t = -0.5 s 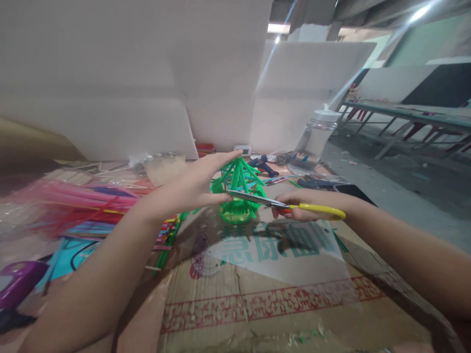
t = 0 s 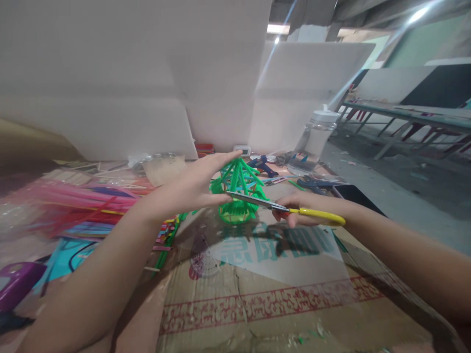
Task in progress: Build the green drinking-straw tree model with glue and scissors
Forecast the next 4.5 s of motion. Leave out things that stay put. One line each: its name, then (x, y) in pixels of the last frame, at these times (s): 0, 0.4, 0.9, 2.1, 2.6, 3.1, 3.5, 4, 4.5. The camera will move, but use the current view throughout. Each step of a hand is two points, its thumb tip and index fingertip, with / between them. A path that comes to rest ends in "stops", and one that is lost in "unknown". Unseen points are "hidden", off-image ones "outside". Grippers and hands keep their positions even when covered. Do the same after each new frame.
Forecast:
green straw tree model: (238, 192) (238, 191) (239, 194) (241, 195) (242, 195) (241, 196) (241, 196) (243, 197) (246, 199)
red and yellow handled scissors: (281, 208) (280, 240) hidden (258, 244) stops
left hand: (232, 198)/(243, 153) (230, 202)/(239, 150) (240, 203)/(245, 151) (243, 206)/(247, 151) (242, 206)/(246, 151) (242, 206)/(246, 155) (242, 204)/(247, 153) (237, 199)/(237, 148) (252, 150)/(245, 154)
right hand: (284, 229)/(282, 224) (285, 262)/(277, 243) unknown

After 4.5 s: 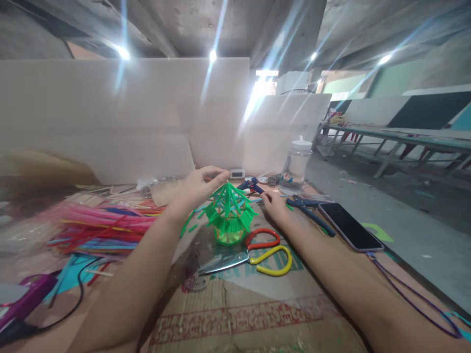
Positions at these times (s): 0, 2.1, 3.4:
right hand: (259, 195)/(260, 191) (257, 197)/(259, 192) (242, 191)/(243, 195)

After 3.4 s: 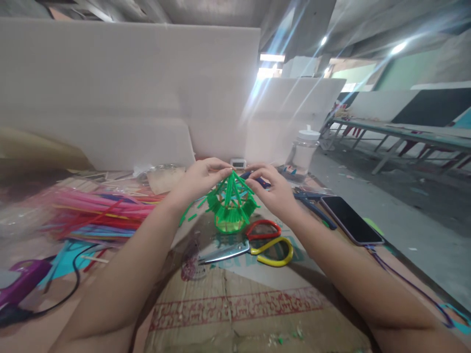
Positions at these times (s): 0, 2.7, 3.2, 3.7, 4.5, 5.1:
green straw tree model: (232, 203) (233, 192) (233, 195) (231, 199) (229, 194) (229, 194)
left hand: (235, 171)/(235, 173) (214, 165)/(216, 167) (234, 165)/(232, 166) (233, 167)/(230, 170) (203, 203)/(201, 206) (214, 184)/(217, 190)
right hand: (247, 180)/(247, 185) (240, 204)/(239, 198) unknown

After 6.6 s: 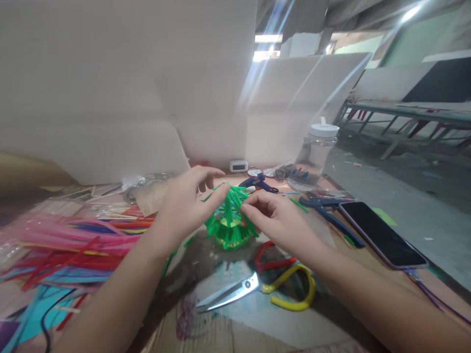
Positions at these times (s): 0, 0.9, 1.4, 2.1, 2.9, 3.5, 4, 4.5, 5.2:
red and yellow handled scissors: (255, 282) (255, 282) (255, 282) (255, 282) (255, 282) (255, 282) (255, 282) (256, 281) (287, 282)
left hand: (225, 186)/(224, 177) (227, 189)/(229, 186) stops
right hand: (243, 207)/(244, 217) (236, 210)/(239, 219) (238, 212)/(240, 219) (236, 208)/(235, 211) (237, 226)/(241, 220) (237, 225)/(240, 223) (258, 238)/(265, 238) (279, 269)/(251, 263) (291, 288)/(274, 282)

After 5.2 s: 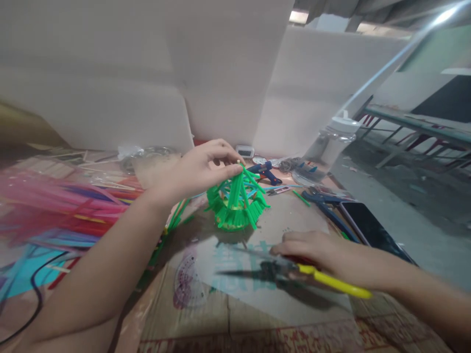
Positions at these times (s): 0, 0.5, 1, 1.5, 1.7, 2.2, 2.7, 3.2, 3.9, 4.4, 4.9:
green straw tree model: (237, 198) (236, 199) (236, 198) (237, 195) (239, 196) (245, 195) (244, 194) (240, 195) (231, 201) (224, 208) (219, 206)
red and yellow handled scissors: (291, 268) (299, 222) (290, 219) (286, 252) (284, 264) (265, 258) (262, 253) stops
left hand: (243, 167)/(242, 168) (242, 167)/(244, 168) (242, 168)/(244, 169) (240, 164)/(246, 164) (241, 161)/(239, 160) (252, 178)/(225, 191) (241, 178)/(228, 190) (244, 183)/(234, 192) (237, 167)/(225, 174) (232, 170)/(222, 172) (206, 167)/(206, 166)
right hand: (293, 273)/(276, 267) (304, 239)/(283, 232) (293, 237)/(275, 231) unknown

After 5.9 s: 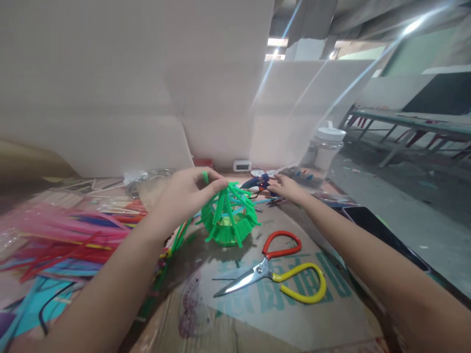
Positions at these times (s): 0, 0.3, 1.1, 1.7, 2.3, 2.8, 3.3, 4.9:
green straw tree model: (230, 214) (222, 213) (222, 212) (223, 210) (218, 210) stops
dark blue glue gun: (259, 182) (261, 180) (269, 190) (273, 191) (261, 196) (256, 196) (259, 196) (260, 198)
short green straw piece: (205, 178) (199, 176) (195, 177) (205, 187) (187, 176) stops
left hand: (229, 181)/(222, 187) (222, 179)/(216, 184) (219, 178)/(216, 183) (223, 212)/(225, 180) (213, 175)/(211, 180) stops
right hand: (269, 187)/(271, 178) (263, 188)/(265, 187) (265, 206)/(258, 201) (266, 206)/(265, 210) (257, 209)/(254, 210) (253, 205)/(256, 212) (253, 206)/(260, 207) (251, 209)/(257, 210)

